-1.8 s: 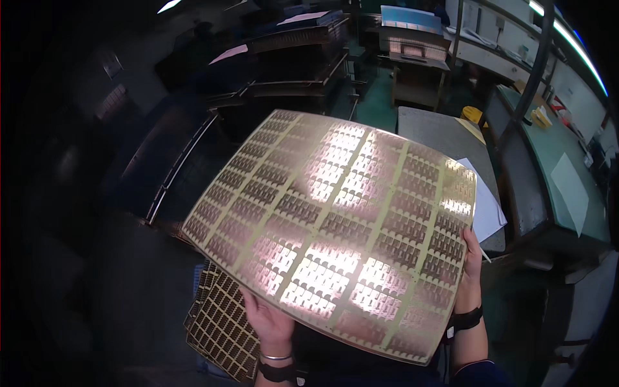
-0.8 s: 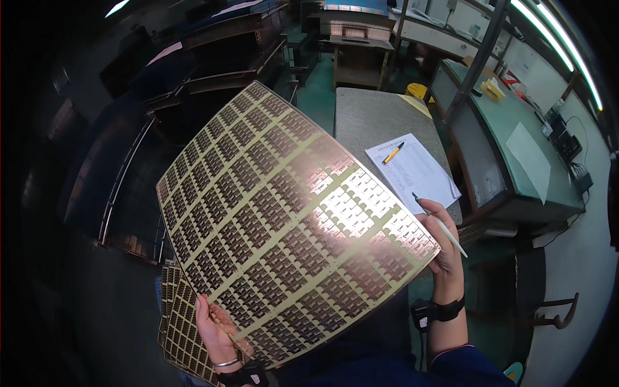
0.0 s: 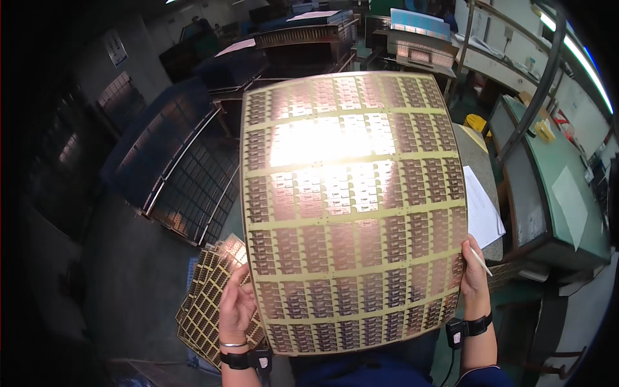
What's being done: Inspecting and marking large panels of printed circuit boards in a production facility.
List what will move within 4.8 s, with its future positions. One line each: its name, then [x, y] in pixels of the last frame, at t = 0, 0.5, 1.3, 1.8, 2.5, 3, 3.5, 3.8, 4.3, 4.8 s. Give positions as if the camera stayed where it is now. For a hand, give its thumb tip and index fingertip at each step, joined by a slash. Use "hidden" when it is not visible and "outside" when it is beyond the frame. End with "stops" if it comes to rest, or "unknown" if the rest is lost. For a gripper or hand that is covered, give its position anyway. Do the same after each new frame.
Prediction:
copper and green circuit board panel: [353, 208] [342, 160] [371, 238] [370, 233] [373, 265] [384, 260] [355, 247] [324, 256] [258, 267] [261, 305]
white pen-shaped craft knife: [479, 259] [438, 277] [510, 269] [498, 248] hidden hidden [517, 256] [494, 254] [380, 275] [464, 313]
left hand: [228, 278]/[247, 265] [282, 291]/[292, 275] [230, 297]/[232, 291] [221, 295]/[229, 291] [238, 265]/[250, 251] [269, 280]/[276, 261] [263, 278]/[265, 258] [275, 312]/[287, 297] [253, 333]/[255, 327] [280, 317]/[289, 313]
right hand: [464, 243]/[455, 236] [433, 255]/[428, 236] [505, 241]/[496, 227] [495, 236]/[484, 222] [505, 215]/[498, 208] [504, 246]/[498, 237] [516, 244]/[506, 235] [482, 238]/[473, 229] [364, 267]/[354, 255] [451, 302]/[444, 289]

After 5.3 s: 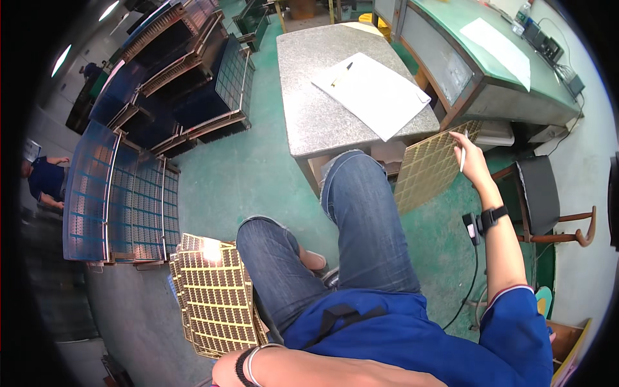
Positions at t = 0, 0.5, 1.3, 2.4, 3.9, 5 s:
copper and green circuit board panel: [432, 169] [431, 169] [470, 194] [407, 133] [341, 165] [346, 161]
white pen-shaped craft knife: [462, 159] [450, 147] [528, 180] [578, 160] [516, 126] [525, 140]
left hand: outside outside outside [247, 235]/[252, 235] [224, 271]/[223, 267] [217, 267]/[216, 260]
right hand: [457, 149]/[453, 134] [450, 146]/[444, 134] [523, 180]/[525, 181] [568, 129]/[560, 136] [494, 114]/[485, 107] [506, 128]/[499, 117]

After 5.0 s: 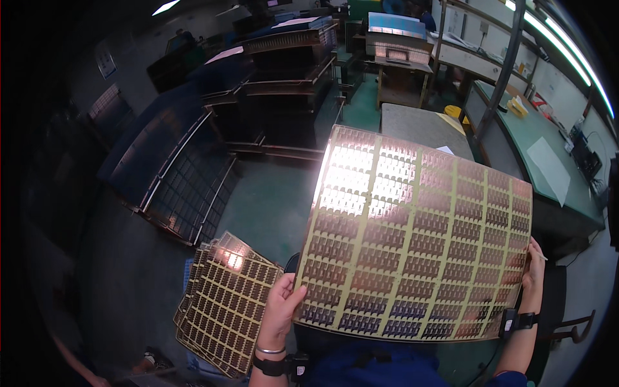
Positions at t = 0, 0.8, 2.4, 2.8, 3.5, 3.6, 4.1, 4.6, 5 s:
copper and green circuit board panel: [421, 240] [418, 233] [426, 254] [424, 257] [428, 246] [437, 241] [456, 237] [448, 229] [463, 241]
white pen-shaped craft knife: [541, 255] [539, 260] [535, 287] [510, 256] [516, 337] [517, 341] [512, 327] [486, 374] outside
left hand: [306, 285]/[306, 279] [303, 290]/[303, 283] [345, 211]/[347, 208] [348, 215]/[350, 211] [315, 220]/[317, 212] [312, 223]/[323, 217] [357, 245]/[366, 235] [366, 230]/[376, 224] [383, 240]/[392, 242]
right hand: [530, 245]/[528, 236] [530, 246]/[529, 238] [535, 277]/[538, 270] [514, 247]/[505, 234] [523, 317]/[513, 322] [523, 315]/[513, 321] [519, 314]/[518, 314] [496, 360]/[506, 354] [536, 381]/[530, 377]

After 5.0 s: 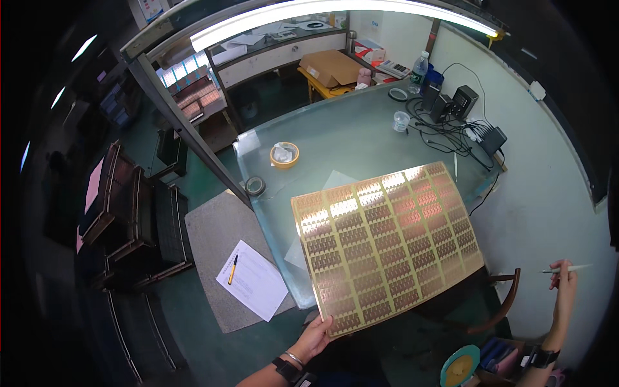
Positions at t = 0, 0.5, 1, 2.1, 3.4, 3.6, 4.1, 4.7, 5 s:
white pen-shaped craft knife: [567, 269] [491, 187] [431, 146] [427, 160] [180, 307] [128, 333] [94, 308] [102, 202] [130, 170]
left hand: [330, 317]/[337, 310] outside [324, 299]/[321, 284] [330, 274]/[330, 255] [155, 355]/[158, 345] [116, 336]/[120, 328] [75, 307]/[76, 307] [82, 203]/[84, 204] [66, 184]/[68, 188]
right hand: [563, 260]/[554, 263] [527, 157]/[528, 154] [436, 153]/[436, 147] [424, 166]/[420, 166] [186, 314]/[173, 308] [134, 335]/[130, 330] [91, 312]/[90, 307] [99, 205]/[99, 209] [125, 168]/[125, 173]

